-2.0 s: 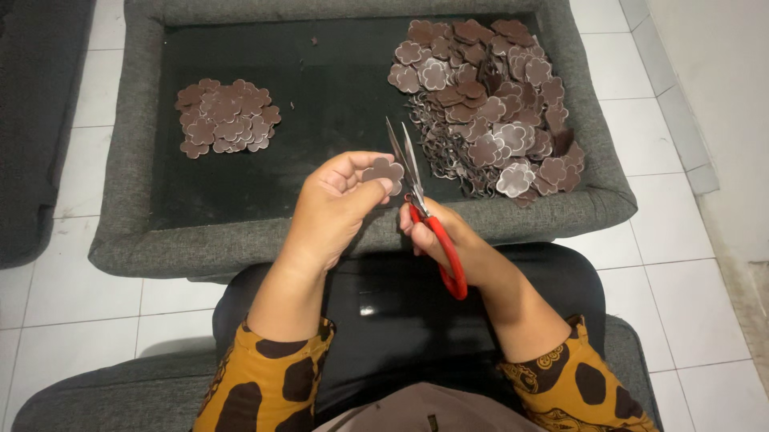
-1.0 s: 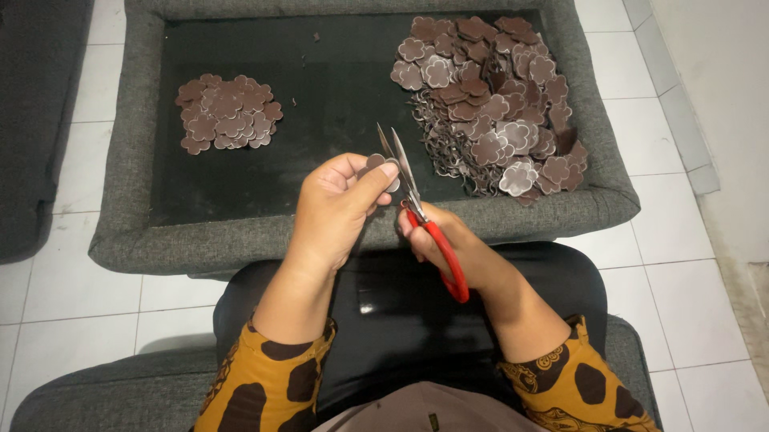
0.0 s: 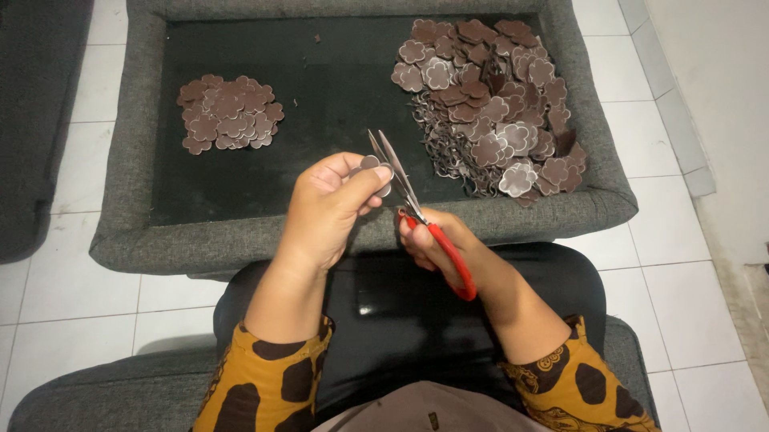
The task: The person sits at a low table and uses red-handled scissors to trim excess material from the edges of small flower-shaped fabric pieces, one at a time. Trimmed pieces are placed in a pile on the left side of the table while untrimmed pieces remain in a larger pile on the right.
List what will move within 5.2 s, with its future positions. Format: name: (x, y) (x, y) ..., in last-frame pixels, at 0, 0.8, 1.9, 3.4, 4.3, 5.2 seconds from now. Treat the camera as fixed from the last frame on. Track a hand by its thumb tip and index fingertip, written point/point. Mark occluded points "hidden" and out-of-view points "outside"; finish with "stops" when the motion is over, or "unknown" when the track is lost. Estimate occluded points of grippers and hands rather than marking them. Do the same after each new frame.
red-handled scissors: (417, 216) (441, 180) (457, 153) (513, 189) (535, 203) (506, 185)
brown flower-shaped fabric piece: (376, 174) (372, 166) (341, 206) hidden hidden hidden
brown flower-shaped fabric piece: (437, 74) (437, 74) (437, 74) (437, 74) (412, 98) (398, 159)
left hand: (385, 171)/(385, 171) (365, 167)/(378, 162) (338, 226)/(338, 182) (418, 211)/(369, 126) (422, 105)/(406, 80) (383, 166)/(378, 141)
right hand: (413, 229)/(409, 243) (430, 188)/(421, 206) (447, 152)/(428, 173) (515, 193)/(482, 207) (536, 202)/(499, 218) (475, 184)/(457, 186)

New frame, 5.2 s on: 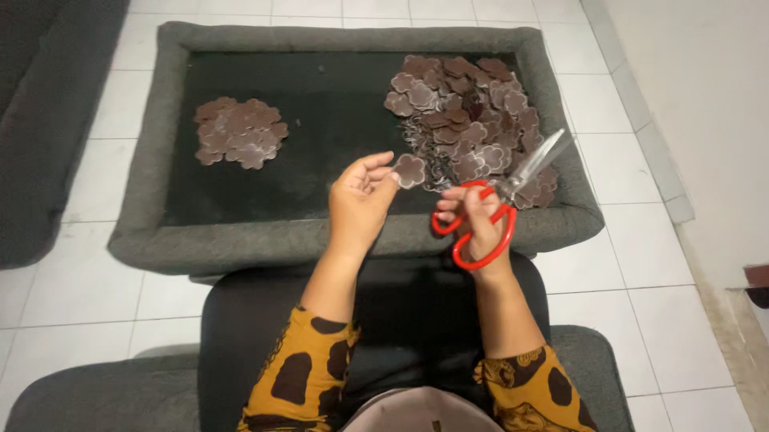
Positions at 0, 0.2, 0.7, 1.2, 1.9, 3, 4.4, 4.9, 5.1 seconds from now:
red-handled scissors: (502, 194) (482, 178) (465, 200) (506, 191) (416, 238) (416, 249) stops
brown flower-shaped fabric piece: (408, 170) (419, 181) (406, 184) (422, 199) (374, 189) (385, 202) (381, 206) stops
left hand: (396, 175)/(392, 155) (399, 181)/(393, 151) (407, 188)/(410, 156) (382, 190)/(405, 161) (378, 184)/(378, 179) (383, 201)/(379, 198) stops
right hand: (476, 193)/(460, 195) (434, 186)/(442, 186) (419, 203)/(436, 201) (436, 200)/(460, 198) (379, 272)/(390, 254) (404, 284)/(395, 264) (406, 280)/(408, 277) (407, 273)/(411, 278) (411, 278)/(412, 279)

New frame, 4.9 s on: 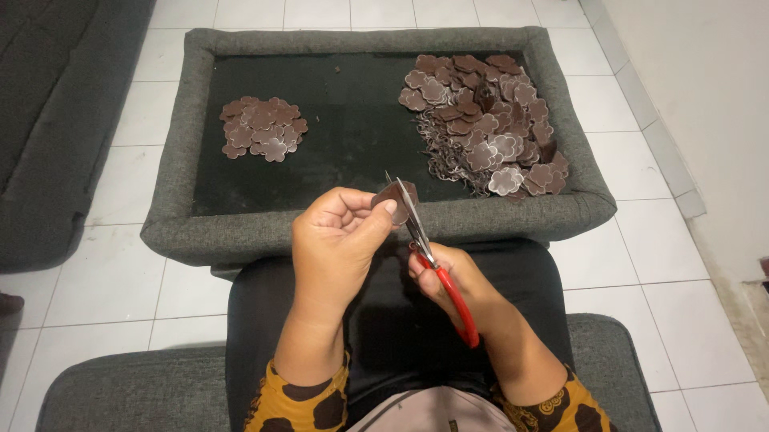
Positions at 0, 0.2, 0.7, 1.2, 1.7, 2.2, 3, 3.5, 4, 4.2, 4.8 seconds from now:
brown flower-shaped fabric piece: (394, 202) (395, 202) (401, 206) (402, 208) (402, 208) (404, 210) (406, 218) (413, 223) (411, 228) (413, 225) (421, 222)
left hand: (388, 207)/(386, 202) (390, 207)/(388, 203) (395, 211)/(393, 209) (396, 215)/(396, 210) (395, 213)/(393, 210) (403, 218)/(397, 211) (411, 223)/(403, 218) (415, 226)/(417, 222) (415, 230)/(417, 224) (416, 227)/(418, 226) (424, 223)/(420, 227)
right hand: (418, 273)/(422, 280) (422, 277)/(422, 281) (430, 284)/(424, 279) (429, 286)/(423, 279) (430, 284)/(424, 276) (435, 292)/(422, 277) (427, 295)/(411, 275) (441, 295)/(410, 267) (443, 294)/(413, 274) (441, 292)/(409, 265) (434, 273)/(415, 264)

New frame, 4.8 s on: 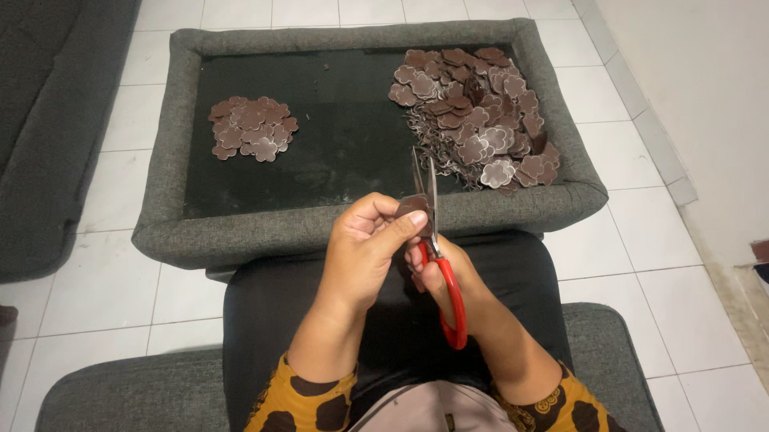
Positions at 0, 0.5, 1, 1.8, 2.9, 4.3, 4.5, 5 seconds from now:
brown flower-shaped fabric piece: (413, 216) (406, 214) (401, 212) (393, 209) (388, 203) stops
left hand: (416, 217)/(412, 222) (407, 216)/(407, 213) (402, 213)/(408, 209) (394, 208)/(400, 205) (395, 207)/(398, 203) (397, 211)/(396, 211) (398, 210)/(397, 211) (392, 204)/(397, 203)
right hand: (427, 267)/(409, 259) (429, 267)/(415, 267) (421, 266)/(419, 271) (420, 264)/(419, 271) (416, 266)/(412, 270) (418, 273)/(413, 271) stops

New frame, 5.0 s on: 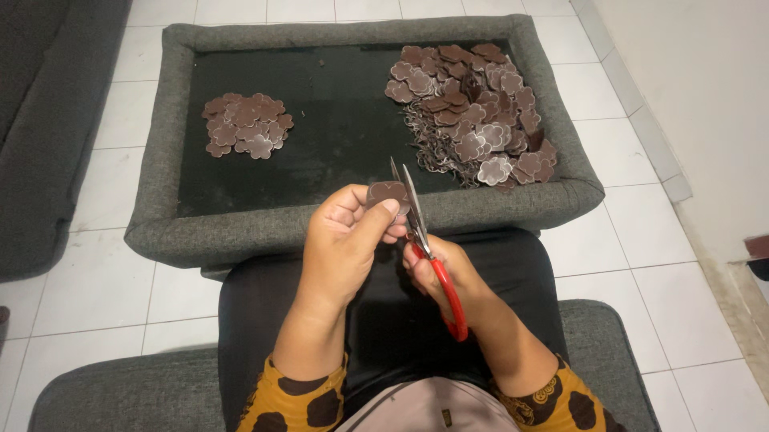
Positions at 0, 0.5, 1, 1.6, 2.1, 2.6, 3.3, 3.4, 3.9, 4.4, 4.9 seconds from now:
red-handled scissors: (423, 244) (421, 248) (418, 252) (418, 252) (420, 253) (423, 258) (432, 255) stops
brown flower-shaped fabric piece: (387, 199) (380, 197) (383, 201) (383, 202) (384, 204) (392, 211) (403, 220) stops
left hand: (388, 203)/(393, 202) (383, 205)/(379, 190) (384, 208)/(373, 181) (386, 209)/(363, 180) (386, 213)/(363, 187) (397, 220)/(383, 197) (404, 224)/(404, 217) (406, 221)/(404, 214) (401, 218)/(393, 201) (401, 228)/(387, 200) (401, 228)/(383, 203)
right hand: (415, 264)/(414, 271) (412, 269)/(415, 275) (413, 283)/(416, 279) (416, 277)/(416, 279) (414, 286)/(414, 279) (418, 293)/(412, 279) (432, 289)/(408, 273) (436, 288)/(414, 274) (432, 290)/(421, 275) stops

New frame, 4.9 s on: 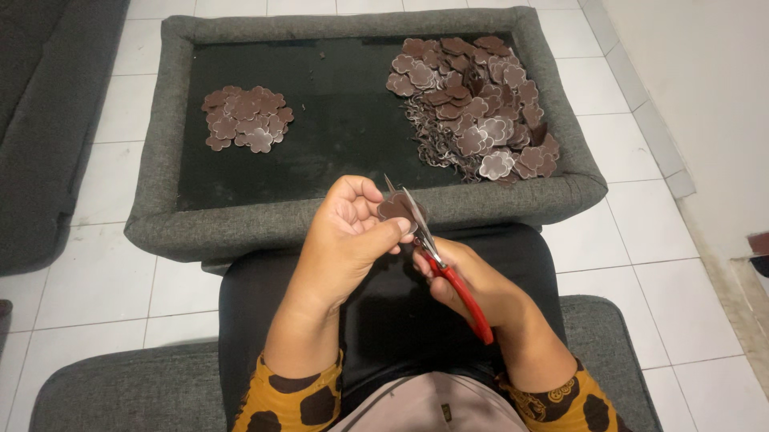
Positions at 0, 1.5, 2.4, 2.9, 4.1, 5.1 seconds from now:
red-handled scissors: (434, 253) (439, 242) (432, 240) (430, 239) (437, 203) (419, 235)
brown flower-shaped fabric piece: (400, 212) (414, 218) (398, 214) (390, 206) (371, 187) (382, 187)
left hand: (402, 222)/(383, 197) (415, 216)/(407, 218) (398, 205)/(399, 203) (394, 197)/(397, 198) (376, 193)/(380, 186) (390, 194)/(384, 181)
right hand: (432, 289)/(425, 276) (438, 264)/(424, 264) (426, 258)/(429, 267) (422, 255)/(429, 268) (427, 214)/(418, 230) (411, 260)/(405, 260)

